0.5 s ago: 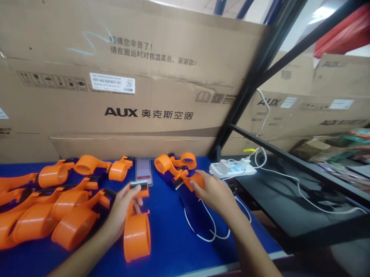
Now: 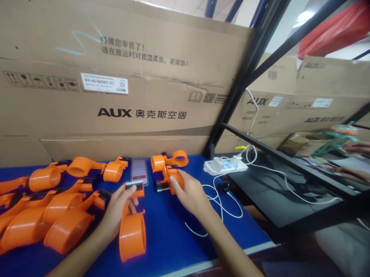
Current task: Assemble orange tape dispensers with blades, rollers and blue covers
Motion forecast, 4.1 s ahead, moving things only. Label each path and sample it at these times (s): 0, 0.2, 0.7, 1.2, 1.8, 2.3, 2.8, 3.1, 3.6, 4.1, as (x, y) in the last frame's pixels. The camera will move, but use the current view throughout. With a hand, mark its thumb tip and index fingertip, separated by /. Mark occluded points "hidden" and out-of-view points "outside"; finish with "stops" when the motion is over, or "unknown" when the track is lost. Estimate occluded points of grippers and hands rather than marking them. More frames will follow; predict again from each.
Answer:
orange tape dispenser: (175, 180) (174, 184) (174, 184) (174, 184) (172, 183) (188, 182) (181, 187) stops
orange tape dispenser: (159, 165) (159, 165) (159, 165) (159, 165) (159, 165) (159, 165) (159, 165) (160, 172) (169, 180) (169, 180)
small blue cover: (164, 154) (164, 154) (164, 154) (164, 154) (164, 154) (164, 154) hidden hidden hidden (158, 166)
white cable: (220, 206) (220, 206) (207, 220) (202, 234) (203, 218) stops
right hand: (175, 176)/(176, 169) (196, 168)/(194, 162) (183, 188)/(181, 180) (183, 210)/(186, 205) (171, 195)/(171, 173) (186, 187)/(188, 170) (159, 164)/(158, 149) (160, 175)/(158, 160) (156, 162)/(155, 156) (152, 167)/(152, 162)

